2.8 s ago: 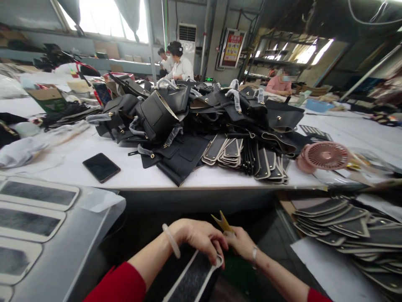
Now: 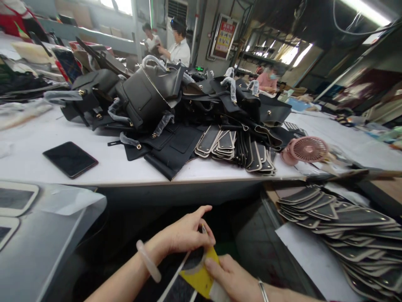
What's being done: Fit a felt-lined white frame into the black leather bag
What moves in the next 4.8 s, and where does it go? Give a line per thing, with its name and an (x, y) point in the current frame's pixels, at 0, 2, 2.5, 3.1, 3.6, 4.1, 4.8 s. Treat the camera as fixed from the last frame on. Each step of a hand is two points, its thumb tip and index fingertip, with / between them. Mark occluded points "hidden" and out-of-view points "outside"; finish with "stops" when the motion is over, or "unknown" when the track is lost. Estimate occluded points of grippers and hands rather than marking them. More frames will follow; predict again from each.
black leather bag with white-framed felt panel: (180, 287) (197, 271) (187, 278) (194, 271) (197, 271) (197, 277) (190, 298)
yellow curved scraper: (201, 273) (182, 226) (185, 226) (213, 227) (211, 231) (212, 241) (220, 255)
left hand: (212, 247)/(213, 208) (203, 239)/(208, 241) (201, 245)/(203, 242) (194, 238)/(183, 212) (198, 239)/(197, 226) (201, 238)/(203, 238) (199, 248)/(204, 249)
right hand: (203, 258)/(202, 287) (192, 233)/(189, 237) (186, 229)/(189, 231) (202, 216)/(209, 218) (192, 220)/(201, 217) (192, 225)/(202, 223) (202, 237)/(213, 241)

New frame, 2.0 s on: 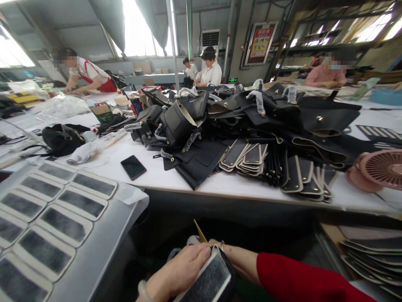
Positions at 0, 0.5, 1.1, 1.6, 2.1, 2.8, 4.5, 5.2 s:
black leather bag with white-framed felt panel: (209, 279) (202, 285) (207, 279) (209, 279) (208, 284) (199, 299) outside outside
yellow curved scraper: (201, 234) (205, 236) (230, 244) (227, 247) (228, 257) (234, 274) (167, 300) outside
left hand: (214, 248)/(223, 255) (214, 255)/(219, 256) (209, 247)/(203, 221) (212, 249)/(214, 237) (214, 249)/(218, 250) (212, 257)/(218, 262) outside outside
right hand: (209, 243)/(208, 247) (206, 239)/(209, 242) (219, 229)/(227, 234) (208, 229)/(219, 230) (208, 234)/(220, 236) (216, 249)/(229, 258) (148, 298)/(164, 282) outside

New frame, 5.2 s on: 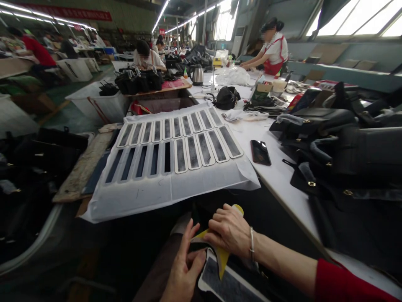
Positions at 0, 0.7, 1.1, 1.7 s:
yellow curved scraper: (219, 250) (225, 257) (230, 264) (247, 276)
left hand: (201, 249)/(191, 223) (205, 255)/(205, 239) (209, 260)/(211, 246) (211, 254)/(221, 248)
right hand: (203, 236)/(216, 234) (204, 247)/(217, 240) (208, 253)/(222, 247) (230, 247)/(241, 260)

